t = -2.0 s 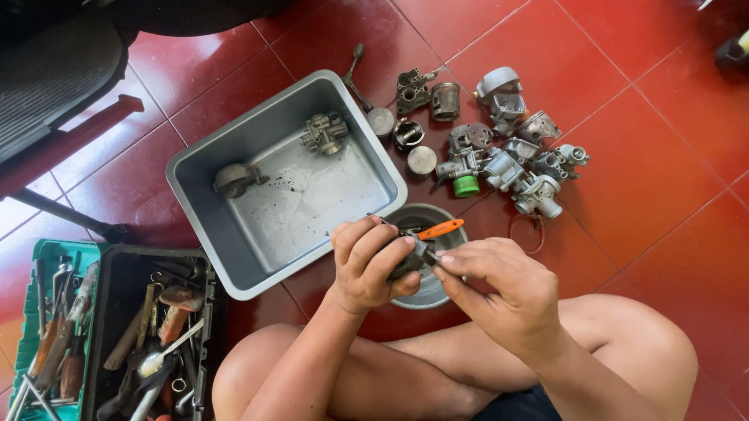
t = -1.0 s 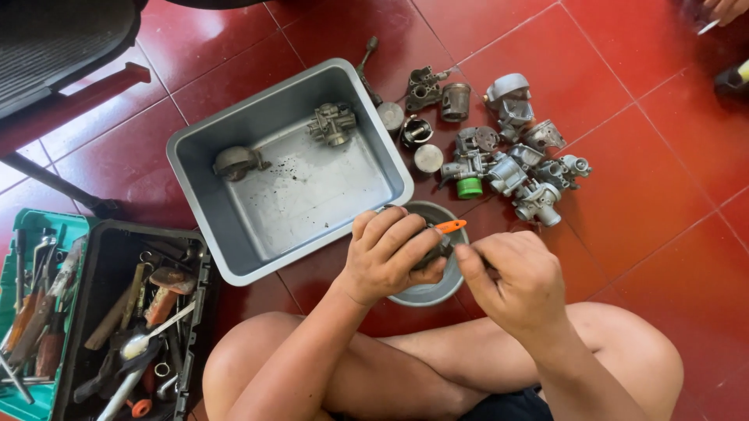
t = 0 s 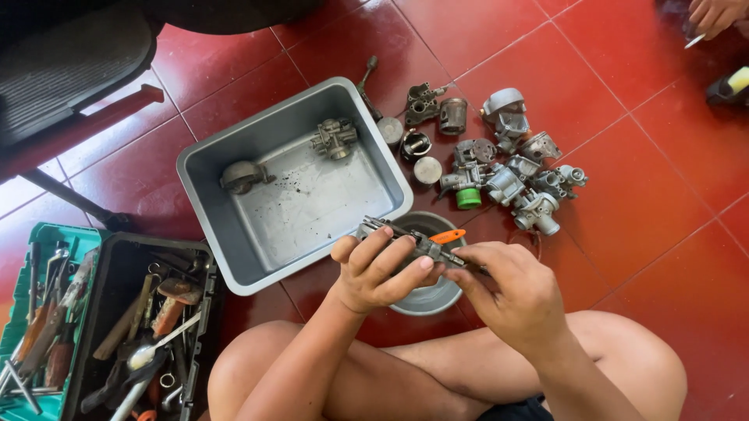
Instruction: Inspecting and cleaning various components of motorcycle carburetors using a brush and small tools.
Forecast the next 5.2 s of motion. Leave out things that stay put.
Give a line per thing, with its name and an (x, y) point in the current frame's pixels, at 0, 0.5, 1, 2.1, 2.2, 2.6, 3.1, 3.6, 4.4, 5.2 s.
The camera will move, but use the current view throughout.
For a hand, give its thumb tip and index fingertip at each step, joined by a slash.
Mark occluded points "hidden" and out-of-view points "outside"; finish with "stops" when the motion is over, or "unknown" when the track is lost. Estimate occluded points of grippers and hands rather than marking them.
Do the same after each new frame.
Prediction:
dark metal carburetor body: (406, 243) (404, 239) (409, 245) (420, 260) (418, 262) (412, 260) (409, 256) (415, 258) (409, 262) (408, 259)
small thin metal cleaning tool: (476, 269) (484, 265) (467, 265) (482, 270) (467, 265) (459, 258) (449, 251) (447, 252) (457, 270) (454, 258)
left hand: (440, 258)/(426, 260) (433, 266)/(436, 263) (436, 264)/(443, 273) (464, 299)/(420, 264) (465, 296)/(423, 259) (465, 294)/(432, 258) (465, 289)/(433, 245) (462, 284)/(432, 240) (456, 300)/(442, 280) (452, 297)/(435, 244)
right hand: (451, 272)/(462, 252) (448, 269)/(457, 242) (471, 241)/(460, 284) (451, 271)/(459, 257) (451, 261)/(455, 253) (455, 241)/(459, 285) (449, 252)/(450, 253) (446, 254)/(448, 247) (463, 246)/(465, 292) (439, 263)/(441, 254)

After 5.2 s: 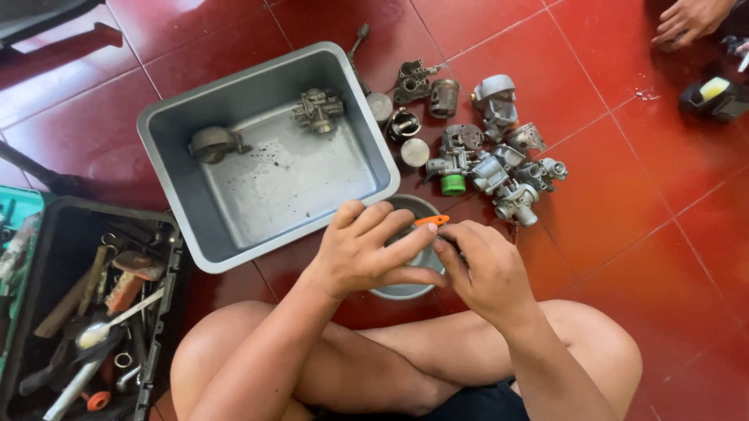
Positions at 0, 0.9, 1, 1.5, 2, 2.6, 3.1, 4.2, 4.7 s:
dark metal carburetor body: (405, 237) (404, 241) (404, 237) (404, 237) (403, 238) (406, 248) (415, 250) (407, 249) (408, 250)
small thin metal cleaning tool: (448, 240) (463, 252) (464, 253) (460, 251) (457, 249) (483, 264) (501, 275) hidden (505, 276)
left hand: (447, 280)/(435, 223) (451, 279)/(441, 230) (445, 275)/(439, 225) (449, 279)/(440, 225) (450, 277)/(441, 222) (452, 283)/(440, 221) (448, 280)/(444, 227) (449, 285)/(444, 242) (444, 288)/(440, 233)
right hand: (432, 244)/(434, 236) (441, 226)/(441, 270) (436, 241)/(438, 236) (427, 245)/(437, 246) (434, 251)/(437, 238) (437, 231)/(435, 257) (431, 222)/(429, 256) (440, 229)/(437, 265) (441, 238)/(448, 273)

